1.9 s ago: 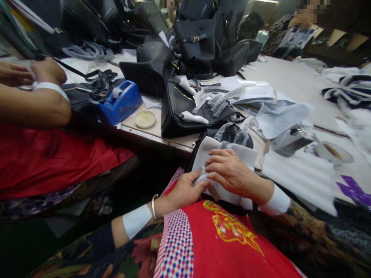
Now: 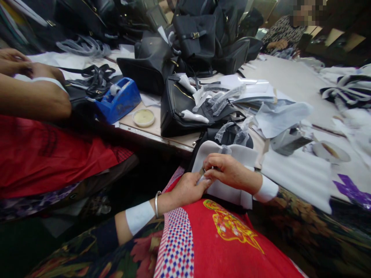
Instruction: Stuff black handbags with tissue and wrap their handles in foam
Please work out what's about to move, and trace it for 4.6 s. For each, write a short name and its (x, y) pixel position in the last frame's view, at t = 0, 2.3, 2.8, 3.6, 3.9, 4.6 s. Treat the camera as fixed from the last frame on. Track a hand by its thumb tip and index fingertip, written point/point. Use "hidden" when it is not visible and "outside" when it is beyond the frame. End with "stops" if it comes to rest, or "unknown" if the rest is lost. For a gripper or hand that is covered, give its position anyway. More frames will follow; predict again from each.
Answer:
black strap in clear plastic with foam-wrapped end: (204, 175) hidden hidden (222, 170) (219, 174) (218, 176)
right hand: (205, 173)/(205, 173) outside unknown

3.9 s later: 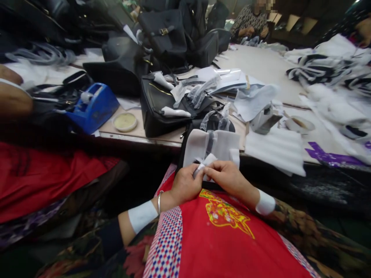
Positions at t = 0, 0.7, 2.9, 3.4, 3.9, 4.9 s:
black handbag covered with white foam sheet: (211, 151) (211, 151) (211, 151) (210, 150) (212, 153) (208, 158)
black strap in clear plastic with foam-wrapped end: (205, 162) (206, 165) hidden (191, 158) (200, 154) (198, 164)
black strap in clear plastic with foam-wrapped end: (224, 117) (224, 117) (224, 117) (224, 117) (224, 117) (236, 113)

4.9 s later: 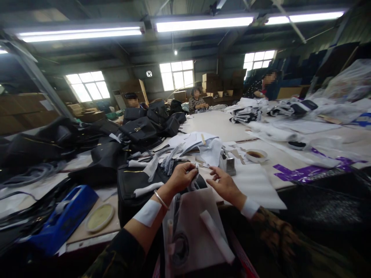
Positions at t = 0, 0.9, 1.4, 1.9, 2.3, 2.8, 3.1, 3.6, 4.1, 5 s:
black strap in clear plastic with foam-wrapped end: (194, 176) (228, 148) (248, 172) (220, 192) (197, 191) (194, 194) (198, 190) (198, 186) (191, 188) (198, 195)
left hand: (197, 171)/(197, 173) (176, 174)/(177, 176) (179, 167)/(180, 166) (235, 207)/(240, 217) (194, 168)/(196, 170) (175, 145)/(178, 151) (175, 131)/(180, 136) (208, 200)/(207, 209) (196, 203)/(201, 204) (204, 219)/(203, 225)
right hand: (208, 179)/(209, 168) (273, 115)/(266, 91) (301, 212)/(262, 203) (211, 156)/(217, 166) (203, 202)/(202, 215) (210, 229)/(218, 247) (228, 253)/outside (206, 214)/(210, 231) (212, 202)/(208, 219) (208, 214)/(208, 223)

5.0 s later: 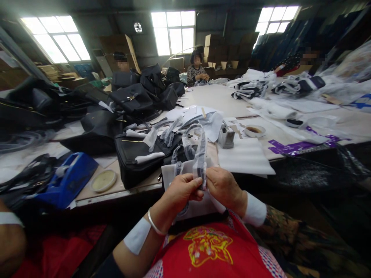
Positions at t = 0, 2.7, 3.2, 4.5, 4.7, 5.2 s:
black strap in clear plastic with foam-wrapped end: (199, 161) (188, 157) (192, 163) (201, 177) (202, 177) (200, 180)
left hand: (205, 179)/(202, 184) (200, 178)/(197, 186) (202, 183)/(202, 190) (204, 198)/(208, 200) (206, 202)/(207, 202) (203, 195)/(205, 200)
right hand: (208, 176)/(207, 183) (199, 191)/(201, 193) (203, 190)/(202, 193) (205, 186)/(208, 193) (202, 190)/(205, 195) (205, 193)/(201, 198)

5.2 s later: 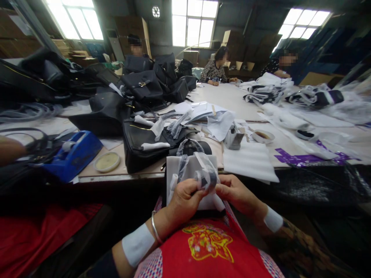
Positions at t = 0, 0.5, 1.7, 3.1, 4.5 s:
black strap in clear plastic with foam-wrapped end: (206, 175) (202, 174) (201, 179) (198, 168) (196, 165)
left hand: (207, 190)/(209, 195) (211, 196)/(210, 197) (204, 198)/(207, 203) (204, 182)/(202, 182) (199, 173)/(200, 176)
right hand: (212, 188)/(205, 192) (206, 182)/(207, 189) (210, 179)/(212, 194) (201, 176)/(204, 179) (213, 206)/(215, 213)

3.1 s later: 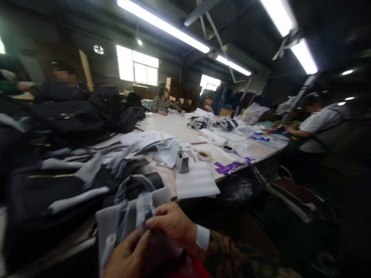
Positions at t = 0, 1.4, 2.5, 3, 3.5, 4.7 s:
black handbag covered with white foam sheet: (136, 224) (135, 230) (124, 238) (123, 235) (125, 228) (124, 234)
black strap in clear plastic with foam-wrapped end: (146, 212) (142, 210) (150, 228) stops
left hand: (152, 230)/(154, 228) (146, 219)/(149, 221) (151, 231)/(156, 244) (152, 228)/(159, 240) (151, 229)/(160, 238) (150, 231)/(159, 238)
right hand: (146, 224)/(152, 226) (167, 258)/(171, 266) (166, 231)/(167, 238) (177, 187)/(175, 191) (174, 172)/(175, 177) (161, 172)/(157, 169)

